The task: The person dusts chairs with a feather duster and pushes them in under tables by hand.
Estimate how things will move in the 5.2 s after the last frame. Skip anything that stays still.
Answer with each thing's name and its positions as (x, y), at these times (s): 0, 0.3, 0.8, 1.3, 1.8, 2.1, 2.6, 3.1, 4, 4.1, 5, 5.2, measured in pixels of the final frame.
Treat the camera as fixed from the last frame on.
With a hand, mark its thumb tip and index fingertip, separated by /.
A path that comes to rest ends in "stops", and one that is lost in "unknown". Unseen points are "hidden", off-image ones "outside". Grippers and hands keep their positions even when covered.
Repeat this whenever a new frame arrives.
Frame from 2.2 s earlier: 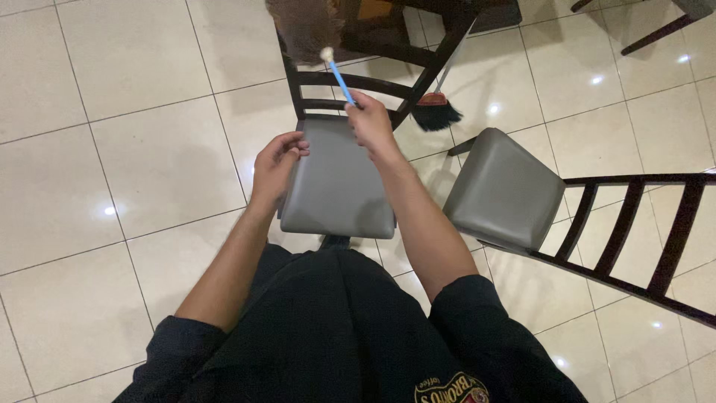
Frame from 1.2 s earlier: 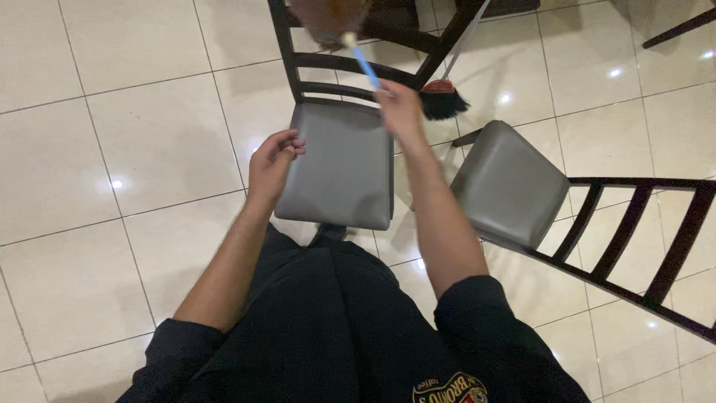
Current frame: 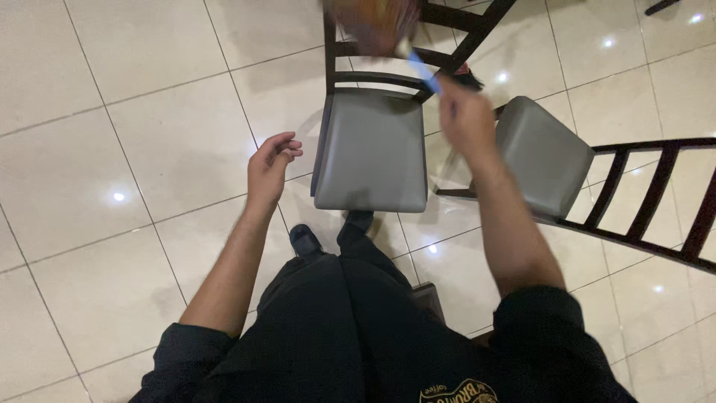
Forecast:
brown feather duster with blue handle: (384, 30) (361, 51) (401, 54) (460, 54) (345, 64) (413, 51) (392, 67) (460, 57) (507, 39) (501, 42) (458, 58) (417, 56)
left hand: (287, 152)/(293, 135) (283, 161)/(287, 144) (299, 147)/(304, 131) (337, 137)/(342, 121) (319, 145)/(326, 128) (313, 147)/(319, 131) (308, 149)/(316, 133) (318, 142)/(325, 128) (362, 129)/(367, 116) (360, 131)/(364, 118) (335, 133)/(339, 118) (321, 139)/(325, 124)
right hand: (443, 95)/(439, 77) (434, 87)/(424, 80) (454, 113)/(450, 102) (475, 114)/(478, 99) (377, 127)/(373, 115) (433, 114)/(433, 97) (402, 134)/(397, 123) (453, 118)/(459, 101) (604, 23)/(608, 22) unknown

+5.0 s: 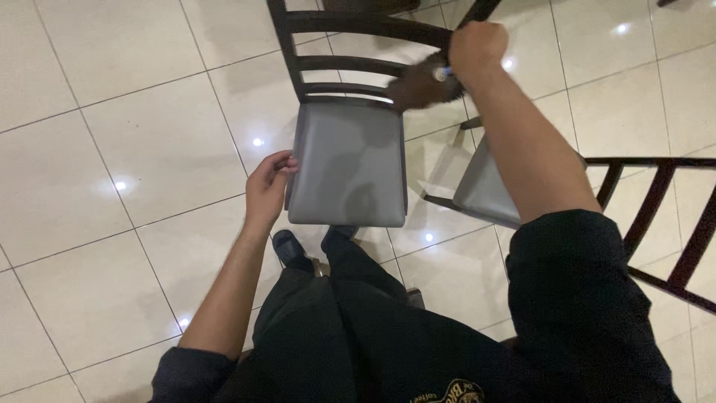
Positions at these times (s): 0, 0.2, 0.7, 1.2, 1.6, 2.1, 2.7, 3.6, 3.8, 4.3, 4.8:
brown feather duster with blue handle: (427, 81) (382, 79) (376, 105) (330, 94) (403, 93) (351, 67) (303, 89) (320, 118) (337, 127) (316, 106) (409, 107)
left hand: (286, 170)/(290, 152) (271, 177)/(275, 160) (260, 185)/(266, 168) (265, 190)/(273, 174) (245, 206)/(252, 189) (253, 198)/(260, 181) (246, 207)/(253, 190) (254, 211)/(260, 196) (260, 213)/(266, 199) (286, 192)/(292, 180) (289, 188)/(294, 176)
right hand: (461, 56)/(467, 52) (424, 49)/(425, 51) (433, 162)/(436, 156) (354, 159)/(355, 151) (387, 154)/(384, 154) (395, 127)/(393, 117) (338, 151)/(335, 134) (357, 193)/(355, 175) (354, 208)/(354, 191) (329, 164)/(327, 161) (403, 154)/(398, 153)

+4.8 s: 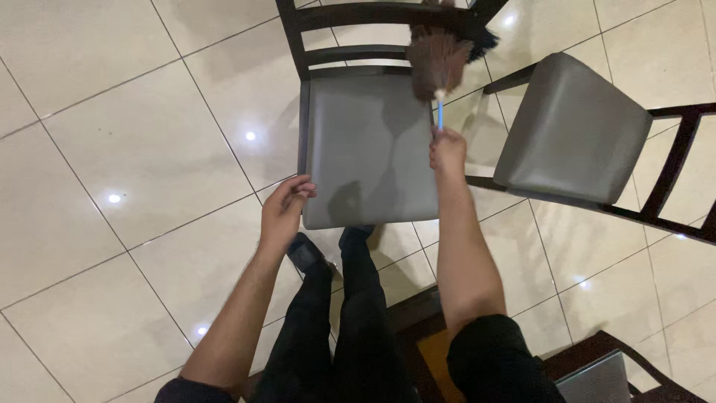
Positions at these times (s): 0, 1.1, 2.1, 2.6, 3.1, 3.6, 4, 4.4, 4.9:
brown feather duster with blue handle: (439, 69) (362, 62) (390, 105) (329, 99) (427, 113) (450, 195) (433, 121) (309, 195) (288, 166)
left hand: (303, 194)/(308, 177) (303, 183)/(309, 167) (295, 184)/(300, 167) (289, 185)/(293, 168) (308, 182)/(315, 166) (337, 178)/(344, 166) (296, 185)/(302, 169) (261, 198)/(265, 183) (227, 229)/(229, 212)
right hand: (435, 131)/(428, 131) (375, 136)/(369, 125) (421, 166)/(417, 149) (373, 135)/(364, 126) (458, 173)/(453, 156) (463, 254)/(463, 241) (440, 181)/(438, 163) (362, 224)/(352, 209) (335, 168)/(340, 168)

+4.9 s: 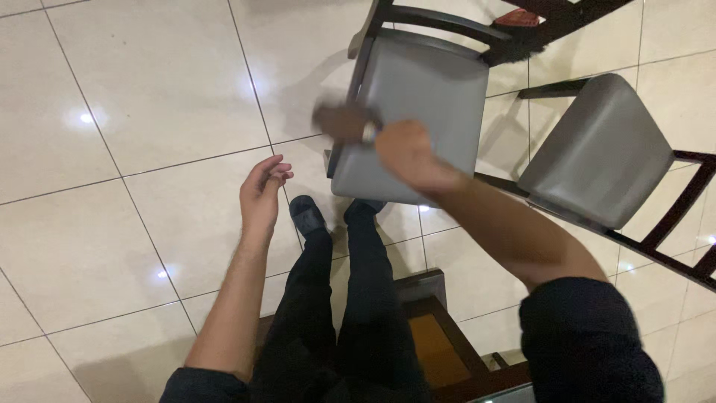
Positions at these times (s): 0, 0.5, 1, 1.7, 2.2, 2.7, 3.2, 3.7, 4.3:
brown feather duster with blue handle: (349, 123) (362, 112) (353, 152) (439, 121) (422, 121) (429, 118) (413, 125) (433, 144) (423, 97)
left hand: (277, 175)/(282, 157) (277, 174)/(282, 156) (292, 169)/(298, 150) (319, 150)/(326, 132) (343, 127)/(349, 109) (347, 112)/(358, 89) (217, 69)/(233, 49) (267, 55)/(290, 43) (380, 26)/(398, 30)
right hand: (398, 137)/(401, 138) (407, 132)/(411, 131) (408, 164)/(405, 161) (448, 194)/(448, 176) (444, 193)/(443, 173) (462, 178)/(460, 163) (403, 185)/(413, 176) (394, 198)/(407, 182) (376, 156)/(388, 144)

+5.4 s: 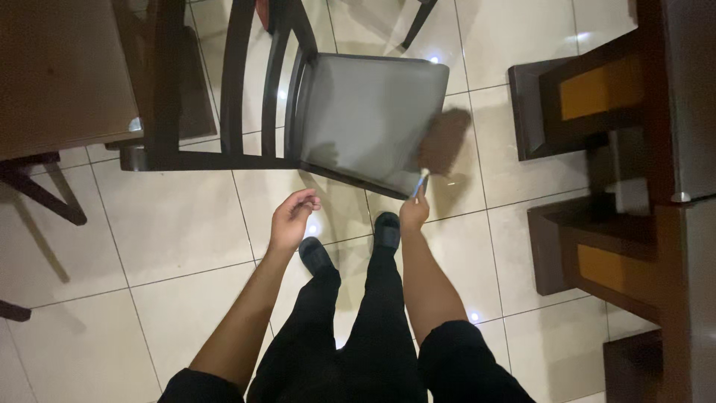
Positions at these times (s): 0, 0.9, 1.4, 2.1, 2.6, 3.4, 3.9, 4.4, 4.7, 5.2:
brown feather duster with blue handle: (440, 149) (354, 139) (469, 82) (325, 134) (282, 108) (540, 183) (640, 189) (637, 188) (612, 200) (585, 248)
dark wooden chair with grey seat: (302, 110) (302, 110) (302, 110) (307, 99) (318, 100) (423, 105) (450, 117) (454, 115) (450, 116) (446, 119)
left hand: (309, 205)/(313, 193) (348, 185)/(349, 171) (261, 179)/(250, 158) (175, 121)/(164, 93) (200, 124)/(202, 95) (505, 184)/(493, 131) (562, 33)/outside outside outside outside
right hand: (408, 194)/(414, 181) (417, 162)/(408, 155) (489, 138)/(490, 125) (340, 115)/(326, 120) (266, 136)/(280, 131) (493, 198)/(516, 193) (594, 217)/(610, 203) (606, 231)/(617, 221) (595, 241)/(602, 233) (582, 257)/(588, 247)

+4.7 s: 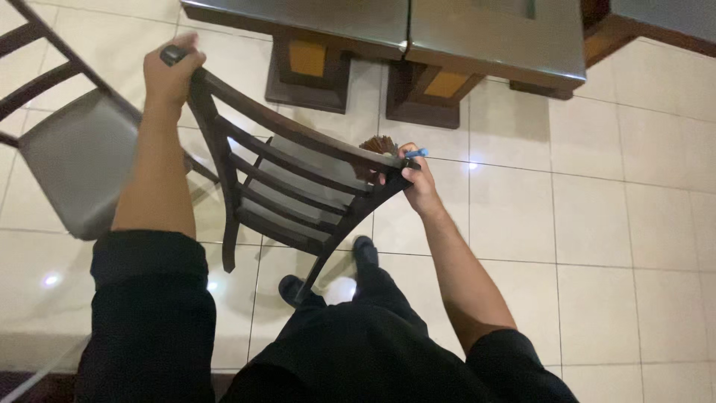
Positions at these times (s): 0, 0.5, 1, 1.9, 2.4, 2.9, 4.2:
brown feather duster with blue handle: (384, 150) (412, 165) (406, 151) (450, 167) (470, 209) (504, 223) outside
dark wooden chair with grey seat: (293, 179) (293, 184) (295, 204) (338, 245) (356, 283) (401, 288) outside
left hand: (201, 53)/(174, 33) (191, 75)/(188, 79) (193, 130)/(190, 136) (299, 255)/(294, 267) (377, 354)/(371, 359) (462, 371)/(461, 379) outside
right hand: (405, 171)/(403, 158) (416, 169)/(411, 162) (440, 150)/(435, 145) (492, 149)/(478, 149) (520, 193)/(506, 192) (555, 203)/(540, 205) outside

